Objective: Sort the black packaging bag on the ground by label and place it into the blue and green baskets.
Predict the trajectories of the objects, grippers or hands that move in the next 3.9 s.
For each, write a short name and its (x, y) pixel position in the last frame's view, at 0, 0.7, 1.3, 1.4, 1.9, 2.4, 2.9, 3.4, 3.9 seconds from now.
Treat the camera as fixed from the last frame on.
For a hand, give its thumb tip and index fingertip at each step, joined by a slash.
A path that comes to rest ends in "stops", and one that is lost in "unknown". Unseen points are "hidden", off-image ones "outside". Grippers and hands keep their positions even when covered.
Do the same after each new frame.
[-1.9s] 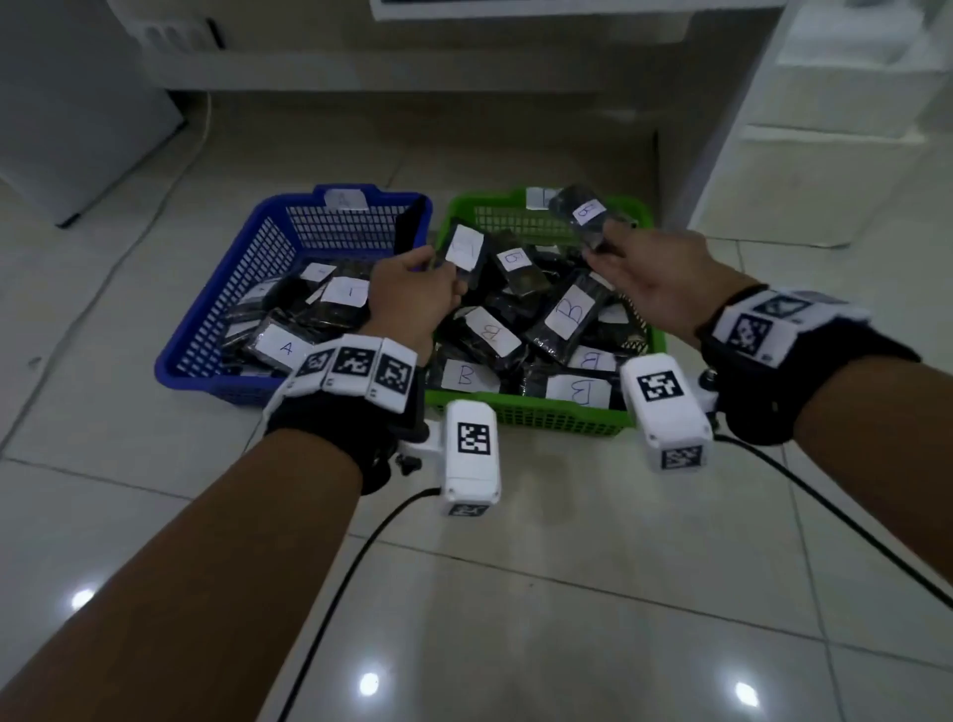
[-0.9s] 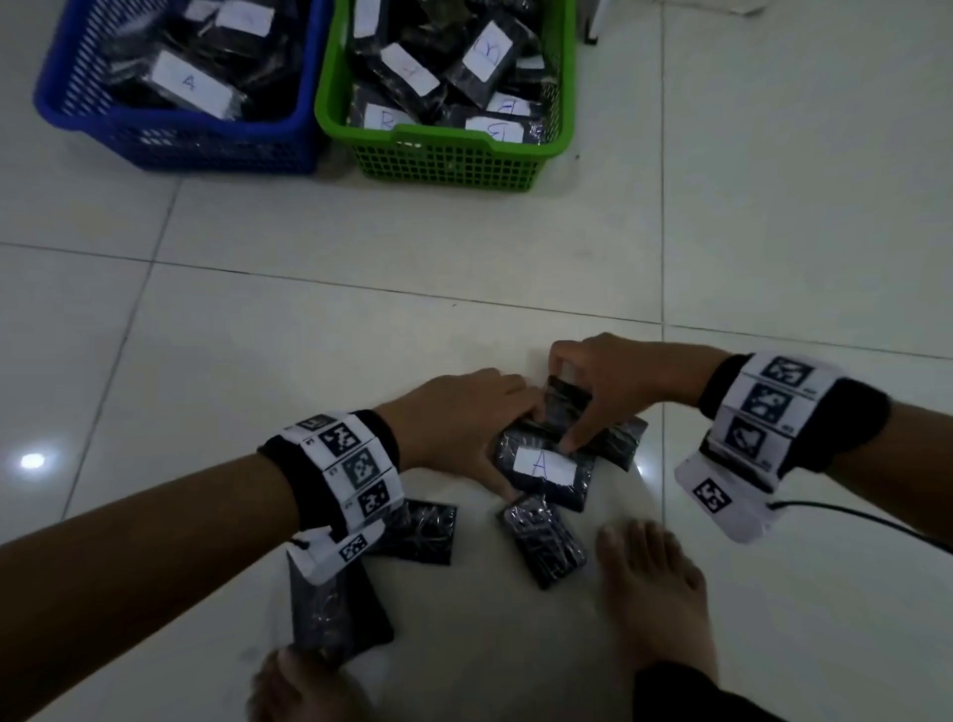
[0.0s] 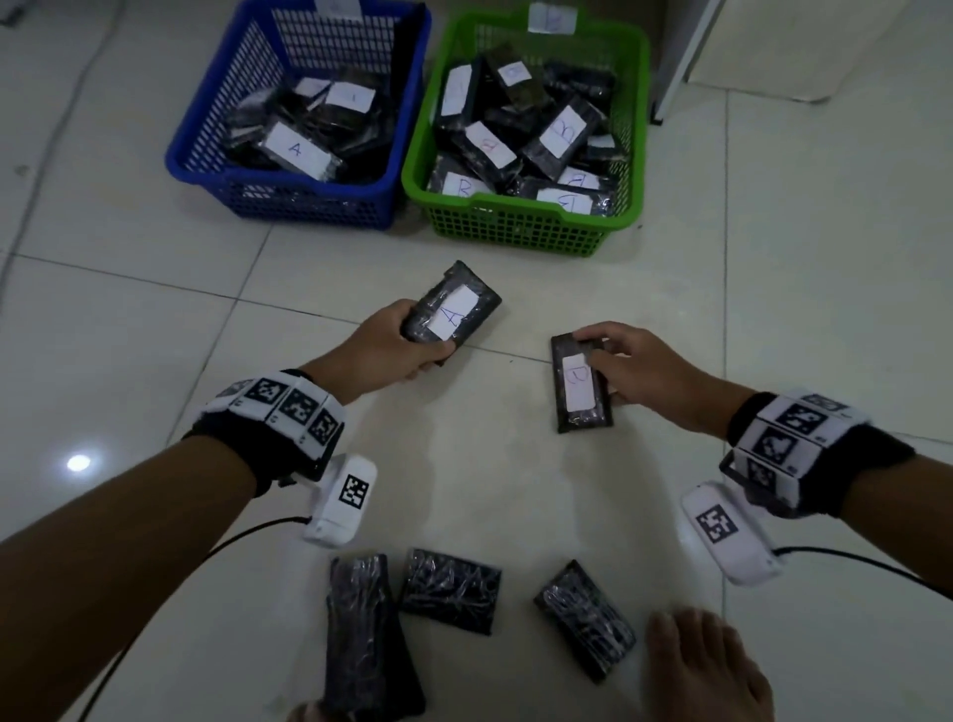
black bag labeled A: (453, 310) (316, 54) (349, 97) stops
black bag labeled B: (579, 383) (480, 155) (563, 85) stops
shiny black bag with square B label: (450, 590) (450, 590) (450, 590) (450, 590) (450, 590) (466, 565) (473, 448) (460, 328) (491, 119)
small black bag labeled B: (585, 619) (585, 619) (585, 619) (585, 619) (585, 619) (597, 610) (591, 596) (546, 348) (608, 97)
left hand: (451, 344)/(439, 320) (286, 74)/(282, 52) (405, 186)/(407, 170) (438, 243)/(438, 224) (469, 598)/(479, 533) (446, 599)/(482, 524) (462, 440)/(476, 426) (437, 317)/(441, 311) (473, 117)/(477, 89)
right hand: (587, 355)/(569, 337) (504, 138)/(502, 124) (577, 95)/(589, 67) (566, 134)/(577, 107) (543, 542)/(557, 506) (541, 607)/(531, 521) (559, 627)/(540, 520) (555, 329)/(554, 315) (623, 74)/(629, 50)

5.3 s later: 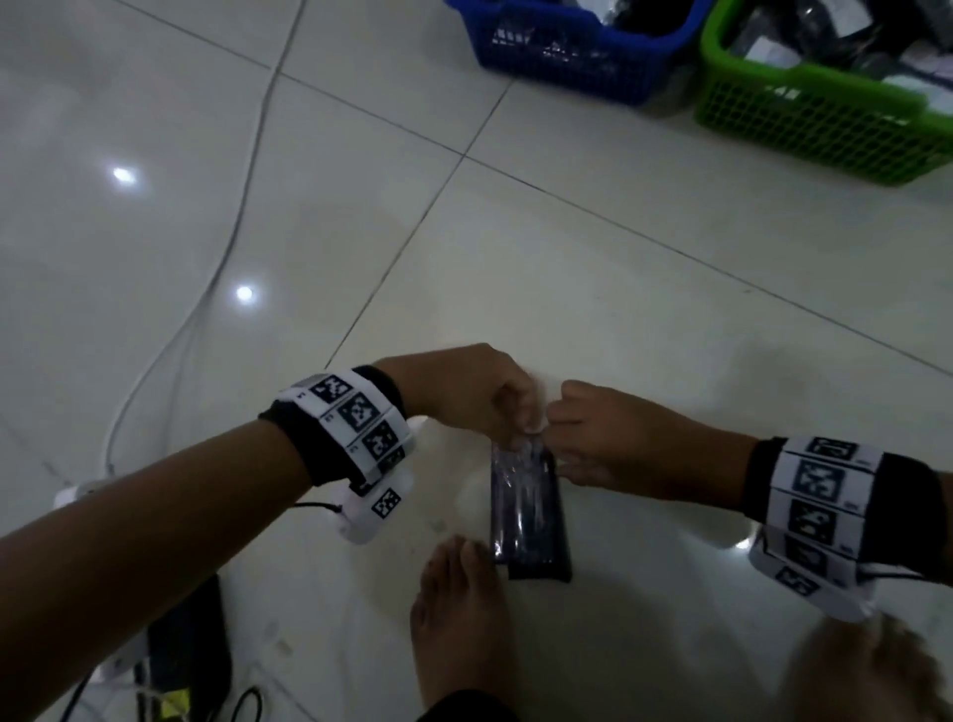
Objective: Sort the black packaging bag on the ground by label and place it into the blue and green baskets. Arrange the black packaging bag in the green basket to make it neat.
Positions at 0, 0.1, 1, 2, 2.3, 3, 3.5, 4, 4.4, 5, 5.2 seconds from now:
green plastic basket: (834, 82) (834, 82) (834, 82) (834, 82) (834, 82) (834, 82) (875, 6) (850, 119) (805, 289) (800, 318) (800, 318)
black bag with long white label: outside outside outside outside outside outside outside (760, 33) (713, 176) hidden hidden
shiny black bag with square B label: hidden hidden hidden outside outside outside outside (919, 6) (891, 191) outside outside
long black bag labeled B: (523, 499) (516, 482) (525, 346) (603, 81) outside outside outside (796, 33) (745, 187) (675, 207) (675, 207)
long black bag labeled A: (548, 560) (548, 560) (522, 490) (685, 168) outside outside stops
left hand: (513, 449)/(523, 427) (501, 403)/(513, 384) (479, 331)/(484, 323) (568, 76)/(577, 115) outside/(562, 0) outside (821, 44)/(792, 67) (749, 217)/(759, 217) (776, 303)/(769, 314) (838, 161)/(835, 138) (867, 134)/(861, 138)
right hand: (555, 462)/(563, 459) (546, 482)/(559, 483) (541, 546)/(521, 501) (756, 89)/(712, 119) outside outside (908, 117)/(901, 114) (871, 243)/(889, 278) (858, 439)/(867, 462) (881, 240)/(903, 186) (878, 208)/(944, 210)

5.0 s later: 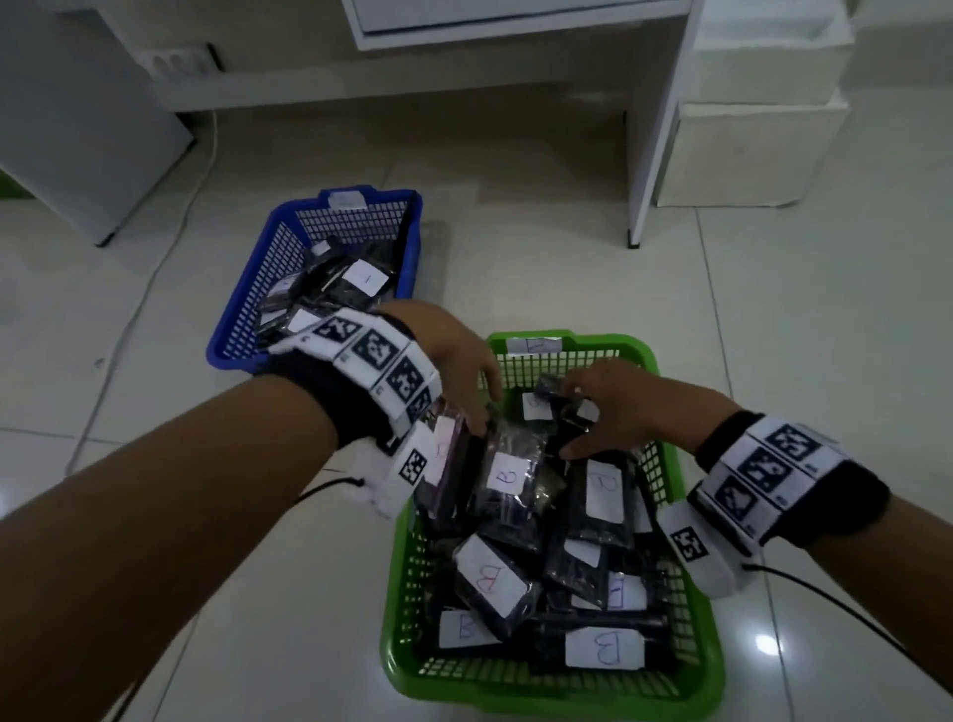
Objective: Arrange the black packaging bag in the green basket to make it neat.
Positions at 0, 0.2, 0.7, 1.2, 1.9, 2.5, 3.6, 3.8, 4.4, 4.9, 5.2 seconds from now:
flat black bag labeled B: hidden hidden hidden (491, 382) (448, 347) (450, 345) (525, 398) (527, 403) (527, 391) (572, 404) hidden
left hand: (490, 431)/(499, 399) (509, 398)/(521, 388) (562, 423)/(542, 416) (479, 367)/(488, 369) (413, 346)/(410, 339) (425, 338)/(416, 324) (509, 395)/(513, 375) (502, 386)/(515, 376) (500, 376)/(511, 364) (573, 415)/(562, 379) (571, 401)/(581, 397)
right hand: (562, 457)/(567, 405) (550, 435)/(596, 416) (573, 464)/(562, 405) (540, 416)/(566, 457) (529, 422)/(518, 410) (533, 407)/(547, 405) (584, 442)/(592, 430) (581, 438)/(595, 429) (604, 420)/(581, 373) (623, 367)/(629, 321) (619, 378)/(632, 329)

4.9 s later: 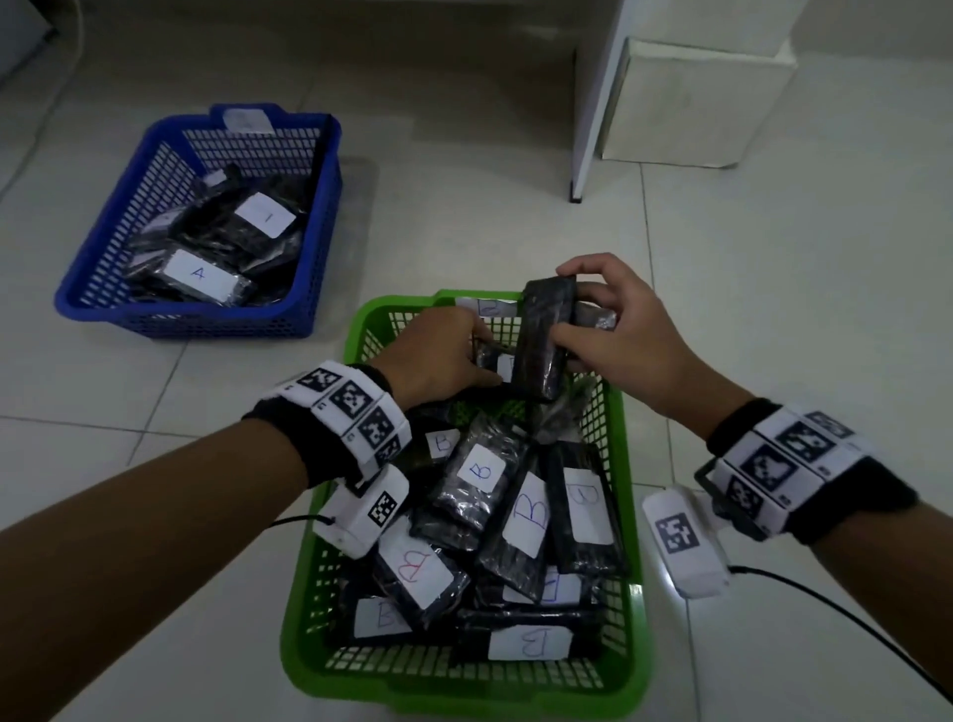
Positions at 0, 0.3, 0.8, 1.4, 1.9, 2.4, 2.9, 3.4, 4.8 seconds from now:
shiny black bag with square B label: (481, 469) (481, 469) (481, 469) (481, 469) (481, 469) (481, 469) (481, 469) (481, 469) (458, 496)
glossy black bag: (543, 336) (537, 335) (525, 335) (502, 350) (535, 338) (523, 353) (516, 360) (512, 373) (519, 374)
black bag with blue B label: hidden hidden hidden hidden (432, 328) (439, 363) (438, 365) (429, 374) (429, 374)
left hand: (499, 378)/(490, 339) (497, 364)/(509, 360) (465, 349)/(489, 358) (470, 343)/(453, 346) (415, 304)/(429, 307) (423, 341)/(419, 334) (404, 372)/(437, 352) (444, 398)/(441, 381) (409, 424)/(421, 377)
right hand: (551, 327)/(560, 275) (547, 338)/(563, 285) (538, 345)/(546, 290) (503, 382)/(487, 326) (525, 346)/(535, 325) (514, 371)/(521, 342) (535, 353)/(552, 357) (522, 423)/(538, 397) (459, 474)/(452, 441)

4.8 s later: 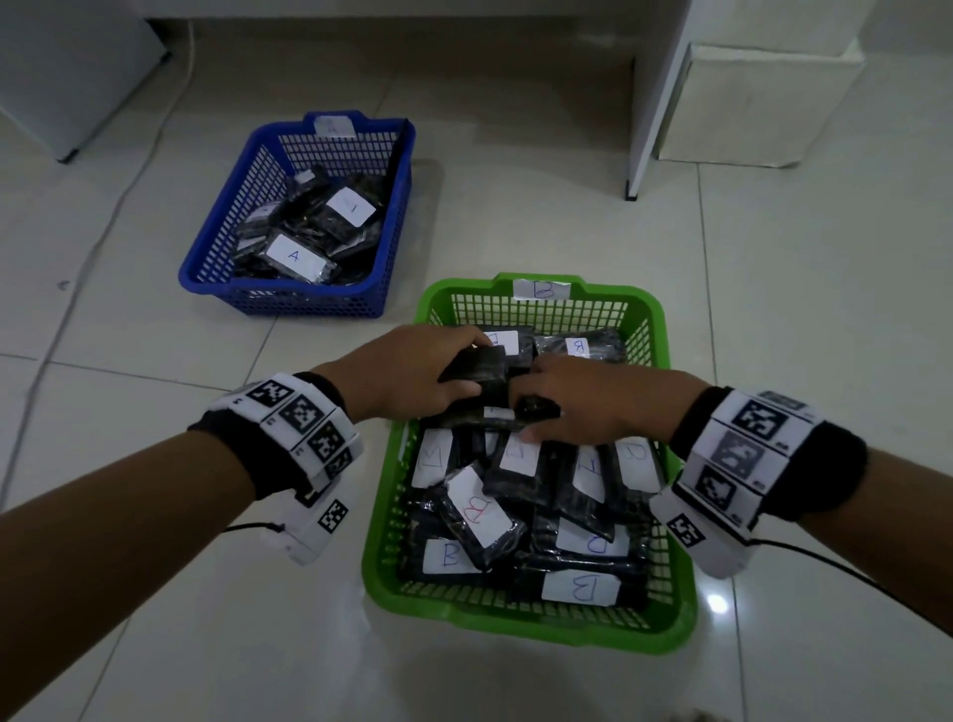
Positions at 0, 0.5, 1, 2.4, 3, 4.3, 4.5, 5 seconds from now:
wide black bag labeled B: (588, 476) (588, 476) (588, 476) (533, 393) (567, 301) (578, 351) stops
olive-black bag with small B label: hidden (547, 445) (486, 345) stops
left hand: (476, 389)/(487, 350) (492, 400)/(483, 385) (576, 461)/(509, 436) (487, 330)/(490, 333) (470, 404)/(491, 351) (450, 431)/(478, 381) (457, 420)/(463, 392) (460, 483)/(446, 420)
right hand: (521, 436)/(513, 408) (574, 434)/(530, 420) (631, 500)/(578, 408) (530, 383)/(545, 358) (567, 335)/(556, 294) (500, 537)/(490, 468) (495, 471)/(500, 468) (471, 452)/(501, 426)

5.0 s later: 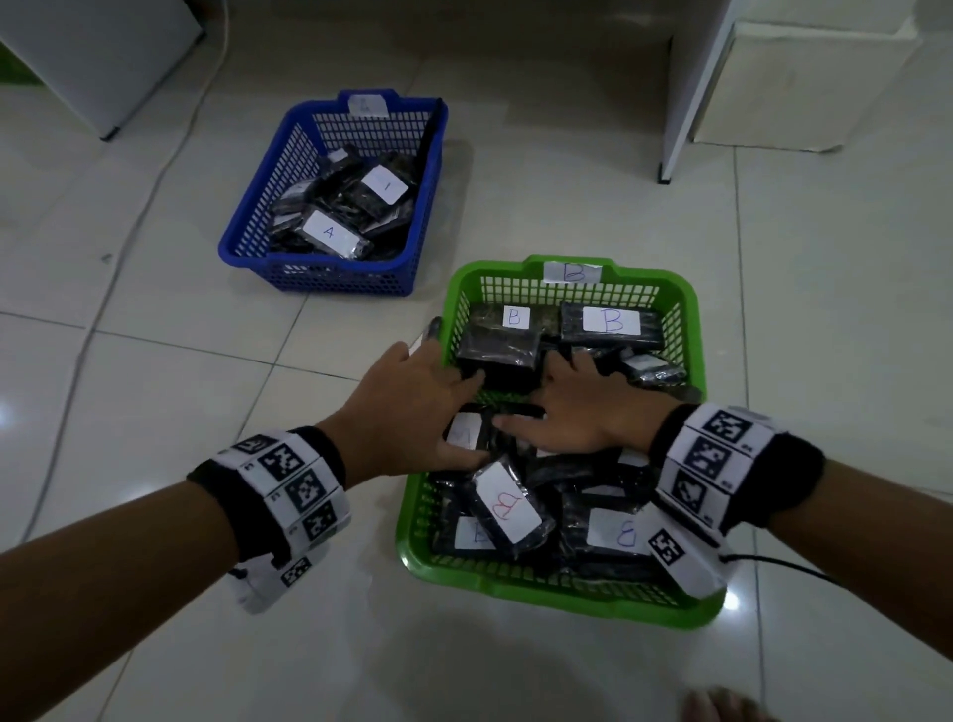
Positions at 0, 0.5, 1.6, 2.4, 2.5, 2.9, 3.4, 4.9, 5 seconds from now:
black bag with red B label: (426, 336) (426, 336) (426, 336) (426, 336) (426, 336) (426, 336) (426, 336) (509, 303) (538, 332)
left hand: (489, 454)/(474, 395) (493, 460)/(466, 410) (482, 395)/(489, 331) (472, 414)/(478, 395) (475, 420)/(499, 372) (477, 420)/(505, 379) (484, 415)/(486, 406) (487, 341)/(498, 278) (504, 362)/(522, 302)
right hand: (499, 425)/(527, 404) (500, 432)/(519, 404) (531, 447)/(507, 372) (536, 453)/(541, 432) (536, 453)/(531, 418) (535, 484)/(542, 459) (523, 480)/(552, 467) (625, 347)/(613, 342) (629, 370)/(619, 357)

